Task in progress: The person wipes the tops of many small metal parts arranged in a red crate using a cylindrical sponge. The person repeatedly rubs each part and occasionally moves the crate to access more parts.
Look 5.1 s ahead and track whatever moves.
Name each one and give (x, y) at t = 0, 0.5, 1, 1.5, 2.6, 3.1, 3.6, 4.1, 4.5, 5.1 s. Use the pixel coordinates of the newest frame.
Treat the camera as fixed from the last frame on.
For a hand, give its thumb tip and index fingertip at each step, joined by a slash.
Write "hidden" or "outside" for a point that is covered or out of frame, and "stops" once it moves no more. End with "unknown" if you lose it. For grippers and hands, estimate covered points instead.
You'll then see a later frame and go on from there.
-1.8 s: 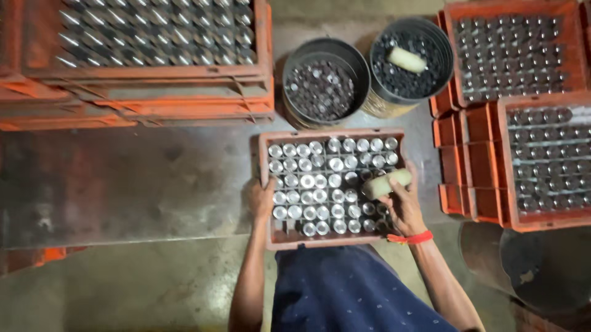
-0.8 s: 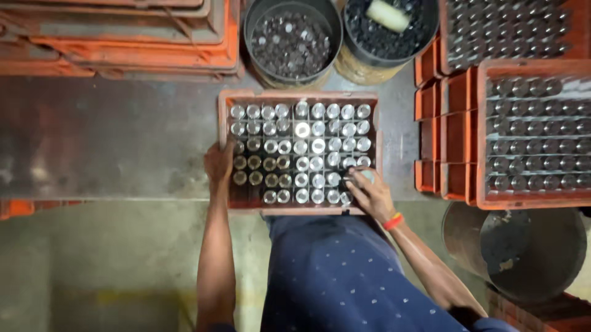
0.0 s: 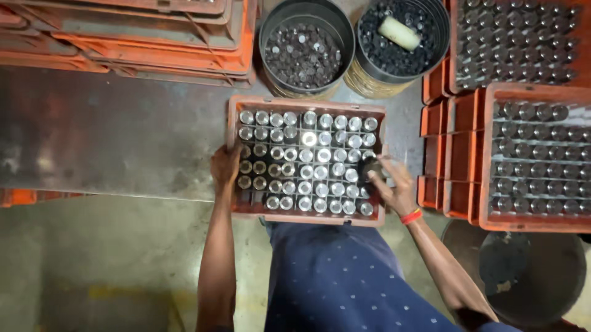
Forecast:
pale cylindrical sponge: (379, 172) (380, 151) (385, 124) (384, 112) (356, 133) (347, 157) (345, 175) (342, 177) (324, 206) (316, 191)
right hand: (373, 173)/(382, 159) (372, 152)/(382, 135) (376, 126)/(390, 108) (377, 113)/(392, 95) (346, 133)/(362, 118) (338, 159)/(351, 147) (336, 177)/(350, 164) (333, 180)/(344, 168) (317, 211)/(319, 201) (304, 201)/(309, 191)

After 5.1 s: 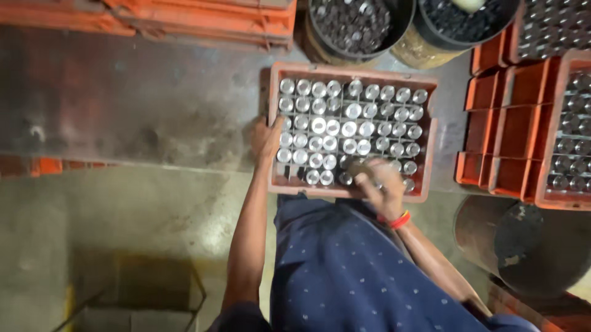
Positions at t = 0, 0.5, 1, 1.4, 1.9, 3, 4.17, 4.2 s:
pale cylindrical sponge: (368, 170) (347, 153) (318, 159) (328, 163) (342, 152) (336, 99) (361, 66) (350, 72)
right hand: (353, 179)/(360, 170) (336, 163)/(343, 148) (316, 166)/(316, 154) (314, 177)/(313, 165) (336, 163)/(339, 147) (327, 105)/(334, 90) (351, 69)/(363, 49) (351, 69)/(363, 48)

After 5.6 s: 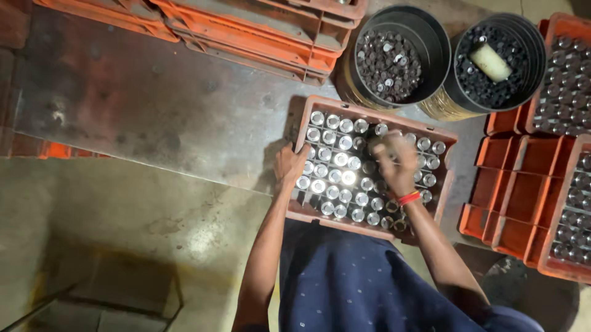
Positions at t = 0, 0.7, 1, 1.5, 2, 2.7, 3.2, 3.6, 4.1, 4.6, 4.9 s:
pale cylindrical sponge: (386, 145) (384, 117) (388, 131) (373, 208) (327, 181) (320, 172) (331, 156) (328, 140) (329, 128) (330, 114) (344, 117)
left hand: (308, 145)/(298, 147) (309, 144)/(298, 145) (308, 143)/(300, 144) (310, 145)/(299, 145) (297, 166)/(284, 158) (288, 175)/(282, 168) (288, 176)/(284, 170) (291, 178)/(286, 170) stops
right hand: (386, 142)/(397, 129) (366, 126)/(375, 111) (375, 133)/(389, 118) (364, 219)/(374, 205) (318, 192)/(318, 182) (307, 180)/(309, 169) (317, 166)/(322, 159) (320, 146)/(326, 130) (322, 130)/(328, 115) (324, 116)/(333, 97) (338, 114)/(348, 96)

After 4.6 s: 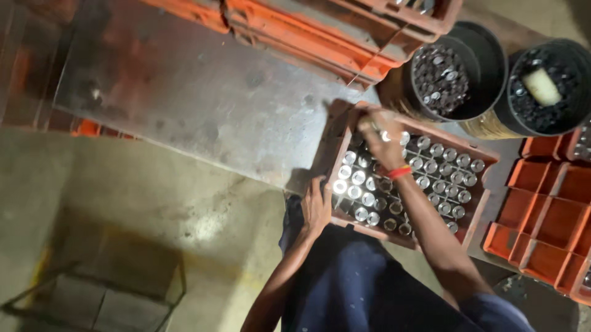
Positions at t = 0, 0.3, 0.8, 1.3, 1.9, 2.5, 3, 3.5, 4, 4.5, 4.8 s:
pale cylindrical sponge: (375, 124) (389, 128) (378, 122) (367, 169) (401, 199) (433, 85) (440, 87) stops
red crate of metal parts: (408, 180) (408, 180) (408, 182) (407, 185) (392, 190) (357, 169) (364, 182) (351, 200) (417, 208) (573, 228) outside
left hand: (329, 185)/(323, 177) (328, 185)/(324, 178) (329, 185)/(323, 178) (329, 186)/(322, 177) (324, 184)/(314, 174) (353, 125)/(338, 124) (331, 138)/(327, 134) (325, 147)/(319, 140) (383, 160)/(371, 148) (567, 219)/(549, 198) (585, 252)/(563, 227)
right hand: (372, 126)/(385, 109) (387, 126)/(400, 109) (375, 123)/(389, 105) (357, 174)/(363, 165) (393, 203)/(411, 192) (427, 83)/(426, 56) (451, 188)/(459, 188) (429, 206)/(427, 208) (535, 236)/(528, 239) outside outside

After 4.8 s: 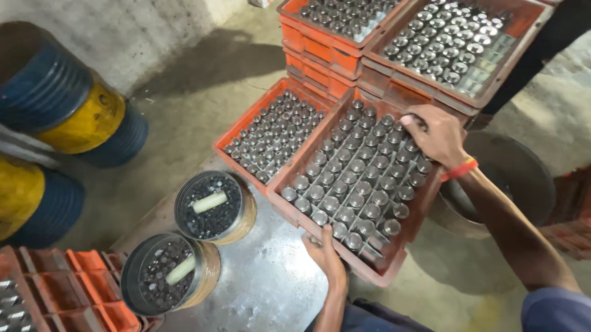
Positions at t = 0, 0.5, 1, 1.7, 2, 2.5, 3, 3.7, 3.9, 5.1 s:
red crate of metal parts: (358, 182) (365, 175) (376, 171) (348, 157) stops
red crate of metal parts: (13, 302) (13, 302) (13, 302) (13, 302) (13, 302) (13, 302) (18, 326) outside outside outside
left hand: (330, 230)/(315, 225) (354, 234)/(313, 227) (344, 227)/(305, 214) (295, 282)/(278, 269) outside outside outside (23, 308)/(26, 307) outside outside
right hand: (405, 121)/(407, 112) (336, 114)/(329, 101) (350, 103)/(348, 88) (340, 138)/(331, 120) (295, 298)/(287, 295) (127, 259)/(125, 263) (104, 233)/(107, 232) outside outside/(224, 318) (261, 304)/(264, 309)

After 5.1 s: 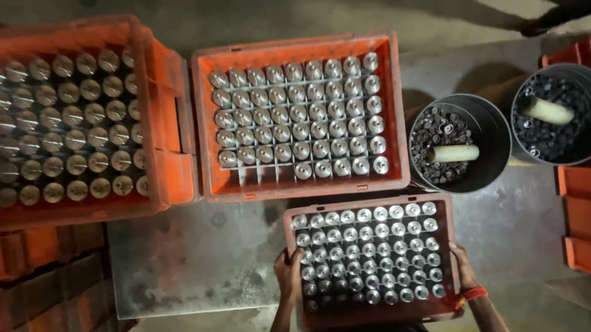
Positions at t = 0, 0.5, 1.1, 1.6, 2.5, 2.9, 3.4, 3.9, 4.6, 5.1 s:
red crate of metal parts: (369, 258) (380, 240) (383, 244) (384, 249) (385, 248) (386, 243) stops
handful of small black caps: hidden hidden hidden hidden hidden (548, 122) (369, 253) (324, 279) (319, 291) (307, 290)
left hand: (300, 251)/(299, 255) (301, 225)/(298, 226) (301, 219)/(298, 220) (299, 220)/(298, 222) (298, 221)/(300, 226) (284, 229)/(278, 230) (352, 244)/(366, 236) (313, 264)/(320, 261) (308, 282)/(317, 281) (294, 280)/(306, 278)
right hand: (449, 238)/(434, 237) (450, 210)/(432, 207) (452, 207)/(446, 209) (437, 174)/(460, 150) (512, 115)/(516, 115) (544, 98)/(542, 94) (373, 240)/(369, 245) (335, 263)/(329, 259) (326, 286)/(319, 273) (320, 267)/(315, 264)

